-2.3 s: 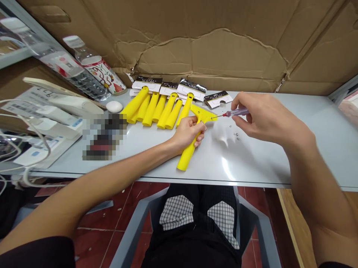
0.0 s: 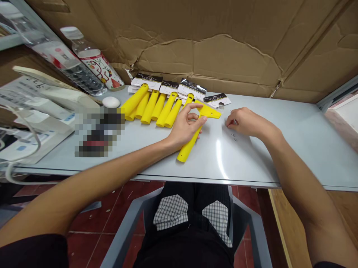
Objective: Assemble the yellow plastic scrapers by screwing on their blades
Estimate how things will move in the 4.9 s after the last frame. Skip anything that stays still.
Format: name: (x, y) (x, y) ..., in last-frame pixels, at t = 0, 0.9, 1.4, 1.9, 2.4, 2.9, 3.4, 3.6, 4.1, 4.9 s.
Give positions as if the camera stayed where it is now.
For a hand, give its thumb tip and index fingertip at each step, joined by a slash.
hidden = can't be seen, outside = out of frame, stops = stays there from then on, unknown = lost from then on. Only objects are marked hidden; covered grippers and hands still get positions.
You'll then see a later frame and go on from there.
yellow plastic scraper: (195, 133) (195, 134) (193, 135) (196, 135) (199, 139) (198, 143) (199, 143) (199, 141) (197, 137) (200, 145)
left hand: (210, 120)/(203, 108) (209, 123)/(202, 124) (208, 129)/(212, 122) (208, 120)/(206, 112) (214, 125)/(208, 121) (218, 129)/(209, 124) (218, 131)/(209, 125) (216, 127)/(208, 122) (209, 122)/(202, 116) (217, 129)/(208, 124)
right hand: (230, 127)/(228, 131) (209, 121)/(222, 115) (219, 101)/(216, 114) (235, 136)/(233, 138) (223, 121)/(226, 120) (218, 122)/(218, 119) (216, 120)/(215, 116) (218, 119)/(217, 121) (228, 159)/(225, 158) (218, 125)/(220, 127)

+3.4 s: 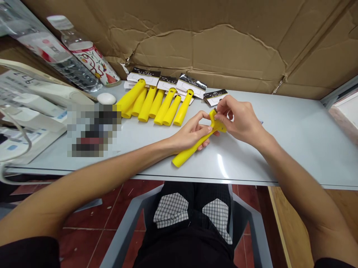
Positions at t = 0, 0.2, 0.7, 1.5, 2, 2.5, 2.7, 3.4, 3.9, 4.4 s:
left hand: (219, 129)/(209, 122) (217, 125)/(208, 119) (210, 119)/(202, 113) (218, 127)/(209, 121) (215, 126)/(208, 120) (215, 124)/(207, 119) (214, 125)/(207, 119) (216, 126)/(209, 121) (215, 125)/(208, 120) (212, 123)/(207, 117)
right hand: (217, 117)/(216, 113) (219, 116)/(218, 118) (230, 158)/(226, 157) (219, 122)/(221, 125) (215, 118)/(214, 122) (216, 116)/(213, 121) (217, 117)/(215, 121) (217, 117)/(216, 123) (217, 117)/(214, 121) (221, 114)/(222, 119)

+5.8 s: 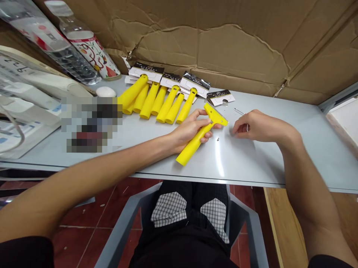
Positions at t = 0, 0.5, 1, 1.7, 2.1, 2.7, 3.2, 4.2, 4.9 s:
yellow plastic scraper: (199, 136) (198, 133) (202, 145) (202, 146) (201, 145) (201, 138) stops
small screwdriver with clear and red handle: hidden hidden hidden hidden hidden (249, 117) (235, 120) hidden (234, 108)
small metal screw: (218, 139) (217, 136) (221, 122) (219, 125) (218, 122) (214, 116) (212, 116) stops
left hand: (213, 121)/(208, 114) (212, 116)/(204, 109) (223, 128)/(214, 122) (225, 130)/(215, 125) (222, 129)/(213, 122) (215, 122)/(211, 117) (214, 124)/(209, 117) stops
right hand: (238, 136)/(233, 138) (224, 135)/(220, 140) (223, 121)/(229, 121) (226, 125)/(222, 128) (222, 118)/(224, 120) (249, 125)/(253, 119) (238, 124)/(237, 123) unknown

